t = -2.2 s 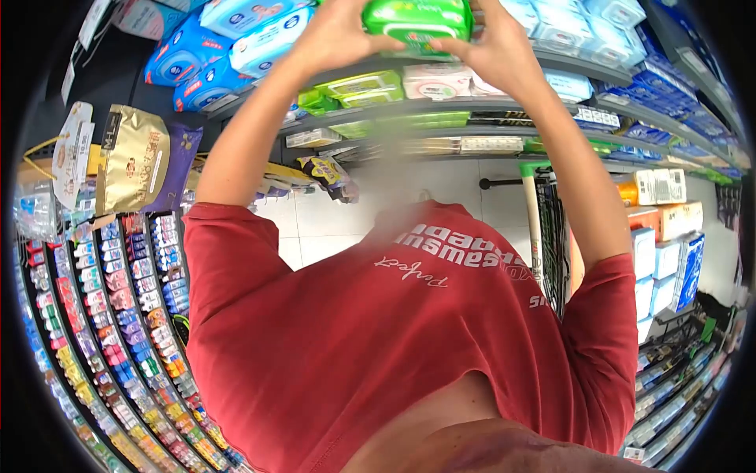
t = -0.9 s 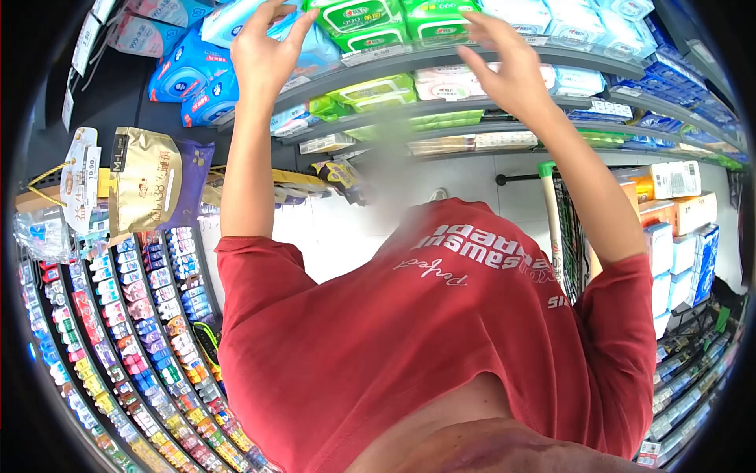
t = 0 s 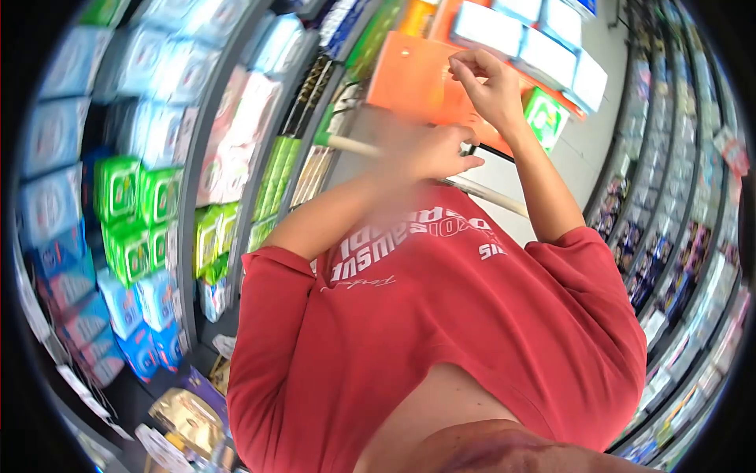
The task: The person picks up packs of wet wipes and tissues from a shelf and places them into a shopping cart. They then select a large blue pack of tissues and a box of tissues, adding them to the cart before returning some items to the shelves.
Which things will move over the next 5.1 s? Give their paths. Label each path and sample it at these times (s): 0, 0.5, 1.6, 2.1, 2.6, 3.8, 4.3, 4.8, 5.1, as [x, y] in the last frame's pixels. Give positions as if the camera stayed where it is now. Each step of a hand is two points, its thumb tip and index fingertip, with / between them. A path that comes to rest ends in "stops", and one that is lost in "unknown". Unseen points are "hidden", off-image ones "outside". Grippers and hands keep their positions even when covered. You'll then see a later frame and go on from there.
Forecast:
green wet wipes pack: [543, 118] [543, 121] [242, 133] [134, 218] hidden [104, 190] stops
left hand: [479, 163]/[474, 143] [536, 149]/[528, 163] [244, 165]/[218, 127] [125, 227]/[96, 216] unknown
right hand: [455, 65]/[456, 59] [553, 103]/[556, 101] [256, 135]/[241, 84] [126, 197]/[98, 178] unknown

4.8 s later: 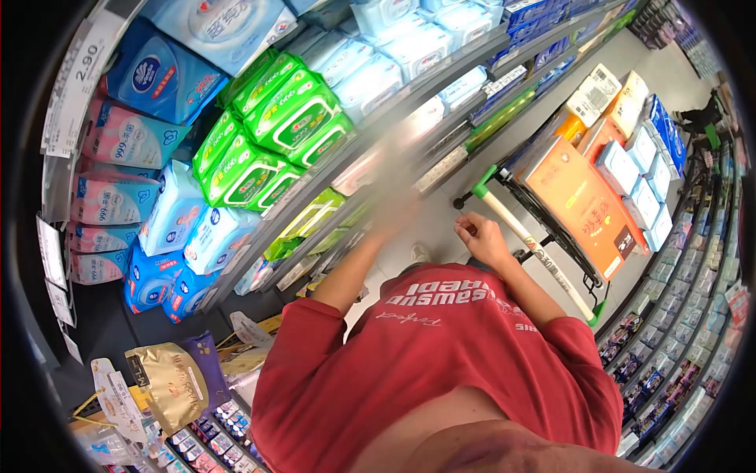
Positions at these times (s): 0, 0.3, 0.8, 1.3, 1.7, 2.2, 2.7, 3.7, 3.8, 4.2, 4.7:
light blue wet wipes pack: [617, 167] [617, 167] [617, 167] [617, 167] [617, 167] [621, 167] [616, 167] [445, 42] [413, 35] [344, 60] [332, 44]
light blue wet wipes pack: [384, 12] [384, 12] [376, 5] [356, 4] outside stops
left hand: [414, 203]/[412, 189] [425, 58]/[409, 36] [371, 10]/outside [352, 5]/outside [425, 20]/outside [603, 172]/[614, 154] [604, 165]/[618, 149] [436, 56]/[417, 12] [399, 44]/[376, 6] [327, 54]/[309, 45] [358, 55]/[341, 25]
right hand: [460, 229]/[461, 222] [501, 217]/[501, 208] [539, 199]/[535, 192] [528, 200]/[524, 192] [554, 198]/[551, 190] [631, 185]/[641, 165] [621, 190]/[636, 162] [467, 51]/[457, 6] [429, 34]/outside [361, 39]/[350, 1] [387, 42]/[382, 10]

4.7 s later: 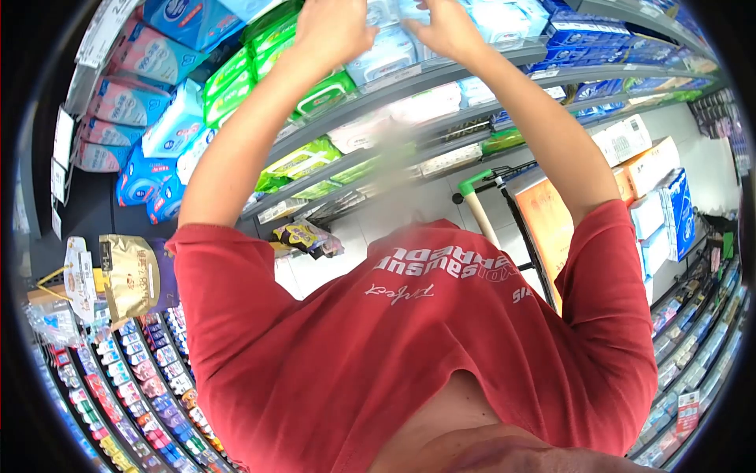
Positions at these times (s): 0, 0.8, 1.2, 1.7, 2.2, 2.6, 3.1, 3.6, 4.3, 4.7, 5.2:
light blue wet wipes pack: [647, 215] [647, 215] [647, 215] [647, 212] [648, 217] [599, 154] outside outside outside stops
left hand: [371, 24]/outside [549, 194]/[550, 190] [618, 232]/[617, 225] [639, 220]/[628, 219] [643, 220]/[637, 211] [586, 165]/[593, 131] [442, 7]/outside outside [461, 29]/[468, 2] [513, 176]/[522, 161] [602, 271]/[610, 250]
right hand: [406, 19]/outside [597, 213]/[597, 210] [656, 236]/[660, 234] [660, 212]/[660, 211] [665, 228]/[663, 223] [604, 170]/[628, 144] [484, 3]/outside outside [493, 38]/[499, 18] [593, 194]/[597, 191] [624, 286]/[652, 274]

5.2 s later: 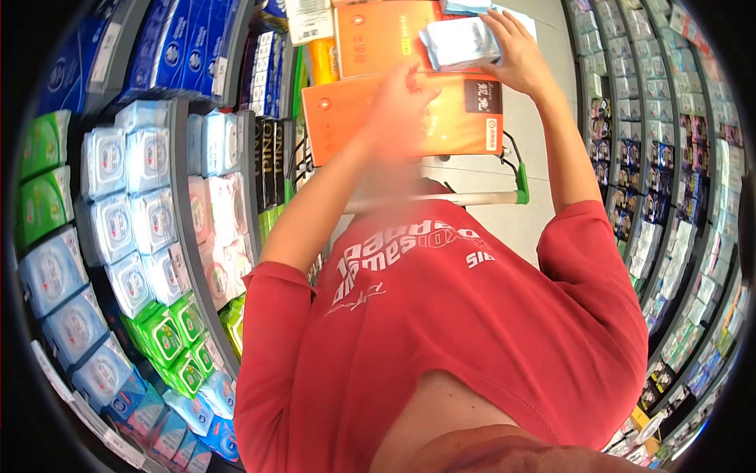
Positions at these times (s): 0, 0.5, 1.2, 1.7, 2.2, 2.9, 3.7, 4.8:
light blue wet wipes pack: [461, 43] [454, 49] [262, 151] [142, 284] [147, 284] [135, 292] stops
light blue wet wipes pack: [520, 26] [520, 26] [520, 26] [520, 26] [520, 26] [520, 26] [520, 26] [498, 67]
left hand: [437, 94]/[420, 67] [437, 58]/[433, 50] [260, 177]/[239, 156] [142, 309]/[119, 310] [148, 313]/[131, 313] [229, 272]/[221, 270] [419, 118]/[417, 110] [478, 66]/[474, 61]
right hand: [483, 59]/[482, 13] [484, 59]/[467, 18] [290, 150]/[241, 117] [135, 272]/[107, 268] [140, 277]/[114, 279] [224, 213]/[217, 206] [487, 54]/[484, 49] [529, 63]/[528, 57]

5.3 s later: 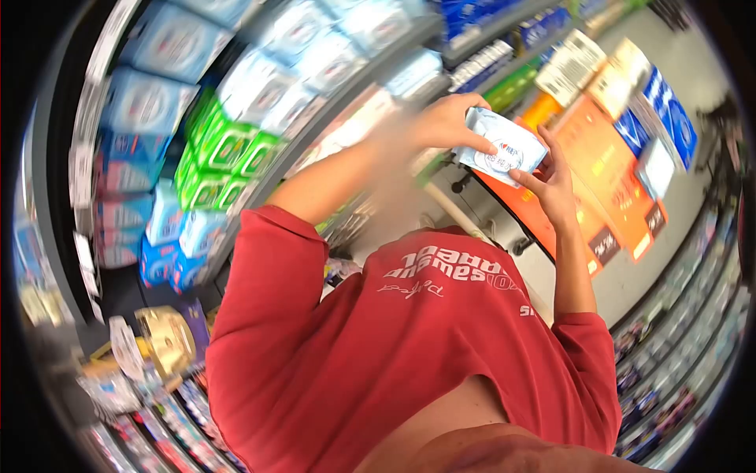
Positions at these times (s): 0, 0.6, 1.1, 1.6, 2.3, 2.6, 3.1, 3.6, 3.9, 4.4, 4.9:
light blue wet wipes pack: [502, 145] [325, 34] [312, 45] [310, 39] stops
light blue wet wipes pack: [656, 168] [656, 168] [656, 168] [656, 168] [656, 168] [658, 170] [655, 170] [615, 148] [529, 92] [375, 0] [363, 10]
left hand: [491, 148]/[487, 111] [306, 46]/[282, 33] [296, 57]/[269, 43] [320, 74]/[306, 55] [497, 162]/[497, 158] [597, 192]/[597, 186] [646, 175]/[636, 171] [607, 164]/[590, 144] [514, 112]/[500, 85] outside [340, 5]/outside
right hand: [513, 169]/[536, 129] [347, 25]/outside [326, 36]/[318, 2] [373, 55]/[376, 31] [587, 158]/[589, 154] [663, 187]/[669, 188] [661, 183]/[660, 185] [615, 171]/[623, 167] [537, 110]/[564, 77] outside outside

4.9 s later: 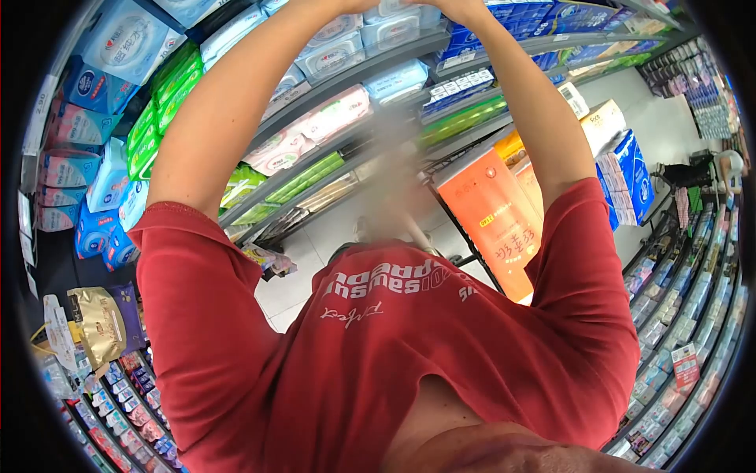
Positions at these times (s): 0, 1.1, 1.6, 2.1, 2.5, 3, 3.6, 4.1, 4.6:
light blue wet wipes pack: [392, 7] outside stops
left hand: outside [362, 182]/[359, 178] [308, 291]/[303, 295] [315, 240]/[313, 238] [315, 274]/[312, 275] [319, 261]/[319, 258] [324, 259]/[324, 257] [334, 240]/[332, 244] [374, 237]/[368, 238]
right hand: outside [434, 30]/[451, 7] unknown

